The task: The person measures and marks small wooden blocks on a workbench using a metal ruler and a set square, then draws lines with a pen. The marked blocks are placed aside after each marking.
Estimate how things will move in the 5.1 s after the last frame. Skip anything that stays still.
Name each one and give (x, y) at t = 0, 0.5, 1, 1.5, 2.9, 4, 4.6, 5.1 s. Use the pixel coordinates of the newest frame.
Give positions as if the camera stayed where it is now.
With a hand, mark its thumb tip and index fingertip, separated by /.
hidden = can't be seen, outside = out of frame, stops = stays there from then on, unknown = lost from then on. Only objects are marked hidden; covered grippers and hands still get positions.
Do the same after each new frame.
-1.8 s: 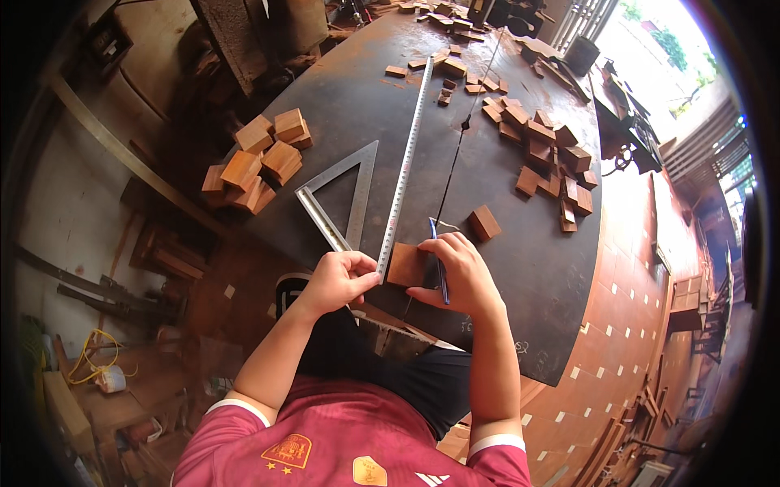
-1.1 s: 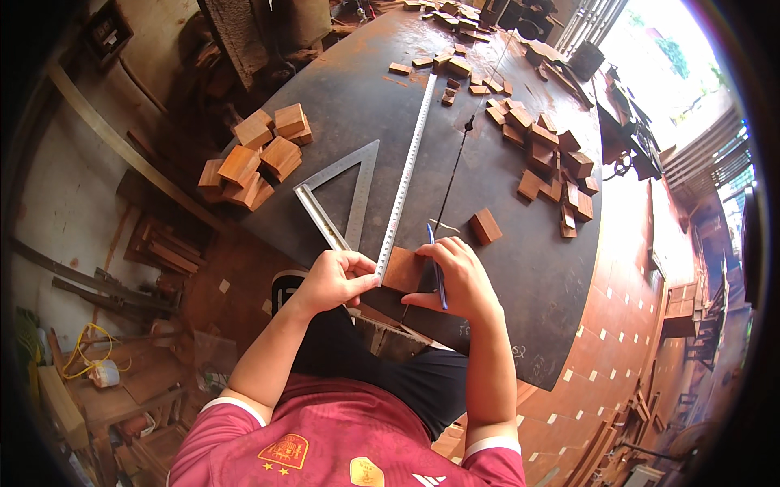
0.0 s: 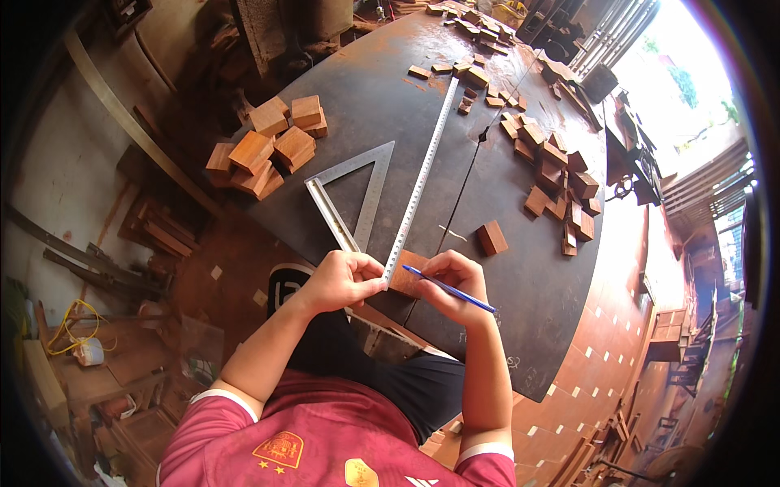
long metal ruler: (423, 175) (424, 179) (422, 179) (423, 179) (424, 177) (422, 178) (405, 149) (406, 148)
blue ballpoint pen: (450, 289) (444, 296) (438, 296) (440, 295) (443, 284) (439, 284) (448, 270) (437, 273)
left hand: (385, 283)/(386, 276) (386, 283)/(387, 278) (385, 284)/(387, 278) (386, 284)/(387, 277) (385, 284)/(387, 277) (385, 283)/(387, 277) (381, 231)/(375, 224) (328, 200)/(302, 182)
right hand: (422, 281)/(425, 275) (410, 282)/(422, 284) (407, 283)/(419, 284) (408, 285)/(417, 285) (415, 270)/(424, 274) (410, 271)/(422, 275) (414, 283)/(431, 244) (408, 297)/(424, 245)

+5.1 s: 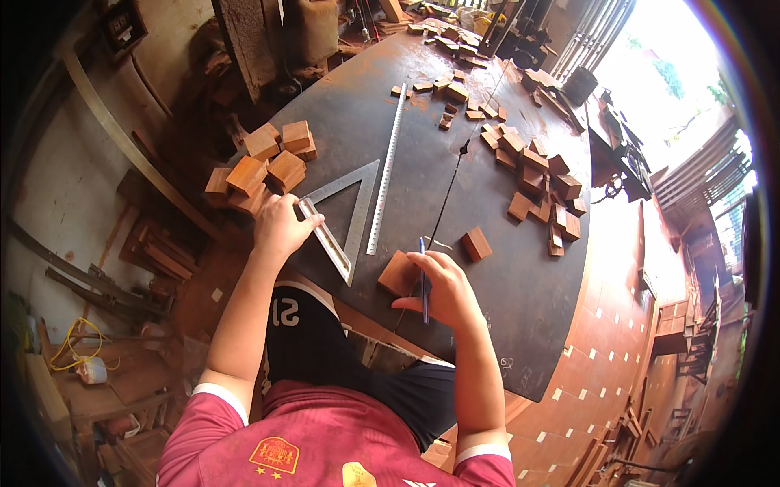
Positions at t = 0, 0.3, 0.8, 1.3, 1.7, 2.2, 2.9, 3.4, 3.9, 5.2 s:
triangular metal set square: (342, 214) (342, 214) (330, 211) (355, 264) (354, 264) (356, 268) stops
blue ballpoint pen: (424, 280) (427, 274) (424, 276) (427, 279) (427, 287) (430, 287) (426, 285) (424, 284) (423, 283) (427, 298)
left hand: (319, 218)/(294, 202) (324, 217)/(294, 202) (307, 204)/(301, 199) (325, 251)/(327, 253) (322, 244)/(324, 252) (323, 249)/(326, 259) (325, 248)/(327, 260) (324, 249)/(327, 260) (316, 241)/(327, 261) (315, 240)/(327, 260)
right hand: (398, 305)/(410, 255) (397, 302)/(416, 248) (400, 290)/(415, 249) (401, 278)/(417, 249) (410, 270)/(414, 262) (406, 273)/(410, 270) (402, 269)/(412, 273) (401, 268)/(410, 272) (401, 267)/(408, 271) (401, 293)/(410, 296)

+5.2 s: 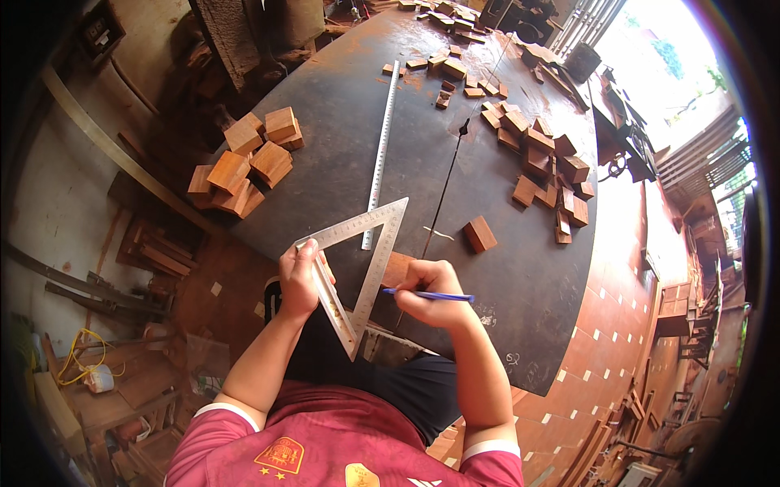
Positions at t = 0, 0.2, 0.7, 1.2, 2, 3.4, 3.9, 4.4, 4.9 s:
triangular metal set square: (352, 267) (354, 267) (365, 269) (366, 269) (304, 244) (318, 225) stops
blue ballpoint pen: (429, 295) (459, 275) (449, 273) (443, 275) (471, 264) (484, 251) (486, 251) (472, 250) (468, 252)
square reddish-brown wooden block: (392, 270) (392, 270) (392, 270) (392, 270) (392, 270) (266, 166) (272, 141) hidden hidden
left hand: (306, 237)/(321, 257) (306, 238)/(322, 257) (322, 243)/(336, 258) (322, 242)/(336, 258) (256, 221)/(272, 237) (278, 180)/(264, 146) (278, 142)/(264, 124) (296, 120)/(266, 91) (298, 109)/(266, 101)
right hand: (401, 290)/(410, 293) (429, 262)/(437, 271) (422, 261)/(428, 266) (418, 262)/(424, 268) (444, 249)/(450, 250) (469, 237)/(470, 226) (475, 234)/(476, 223) (467, 233)/(470, 224) (463, 235)/(468, 225)

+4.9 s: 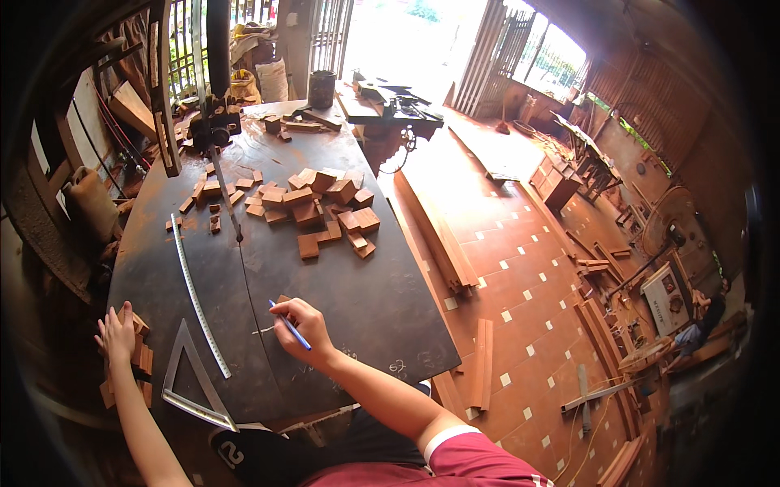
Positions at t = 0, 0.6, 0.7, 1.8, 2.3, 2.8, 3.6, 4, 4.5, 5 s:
blue ballpoint pen: (290, 326) (288, 331) (289, 331) (291, 327) (291, 327) (303, 316) (380, 216) (402, 245) (393, 345) (364, 350)
square reddish-brown wooden block: (366, 220) (366, 220) (366, 220) (366, 220) (366, 220) (366, 220) (366, 217) (378, 231) (364, 331) (325, 343)
left hand: (128, 304)/(107, 309) (124, 309)/(111, 317) (125, 308)/(112, 317) (126, 314)/(116, 319) (127, 314)/(116, 318) (130, 313)/(119, 317) (127, 313)/(121, 322) (129, 311)/(121, 319) (140, 360)/(121, 340) (266, 486)/(255, 482)
right hand: (277, 318)/(274, 309) (276, 323)/(273, 313) (277, 323)/(273, 313) (278, 319)/(275, 310) (278, 319)/(275, 311) (289, 303)/(288, 296) (361, 227)/(380, 210) (381, 248)/(394, 229) (376, 349)/(384, 334) (339, 361)/(347, 343)

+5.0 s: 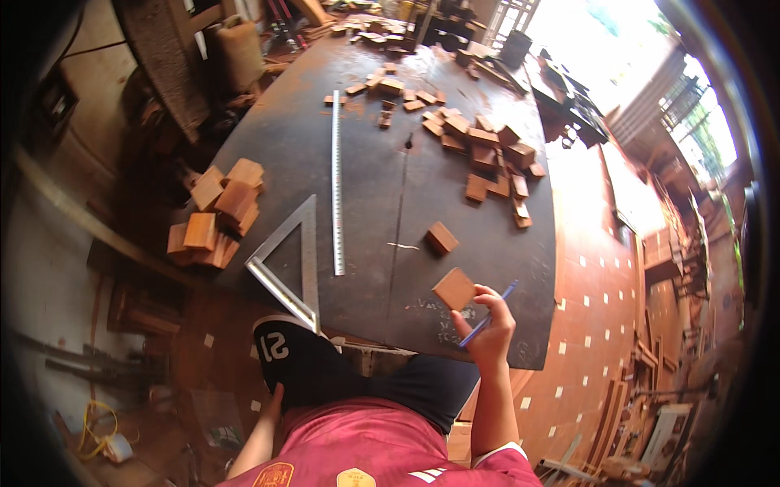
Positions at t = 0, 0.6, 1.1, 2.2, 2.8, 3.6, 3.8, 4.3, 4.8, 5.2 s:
long metal ruler: (336, 181) (336, 181) (336, 181) (334, 181) (351, 192) (360, 202) (354, 199) stops
blue ballpoint pen: (487, 314) (433, 271) (410, 283) (406, 280) (399, 290) (400, 291) (401, 290) (424, 281) (411, 294) (403, 303)
square reddish-brown wooden block: (455, 289) (388, 279) (374, 292) (382, 286) (372, 299) stops
left hand: (284, 386)/(274, 377) (280, 308)/(277, 330) (277, 300)/(271, 317) (334, 265)/(323, 266) (349, 291)/(344, 294) (350, 293)/(348, 292) stops
right hand: (457, 313)/(478, 300) (405, 298)/(413, 271) (392, 309)/(392, 281) (389, 305)/(390, 269) (385, 317)/(380, 285) (385, 318)/(382, 286) (385, 318)/(382, 286) (401, 286)/(398, 261) (381, 297)/(382, 292) (371, 299)/(389, 298)

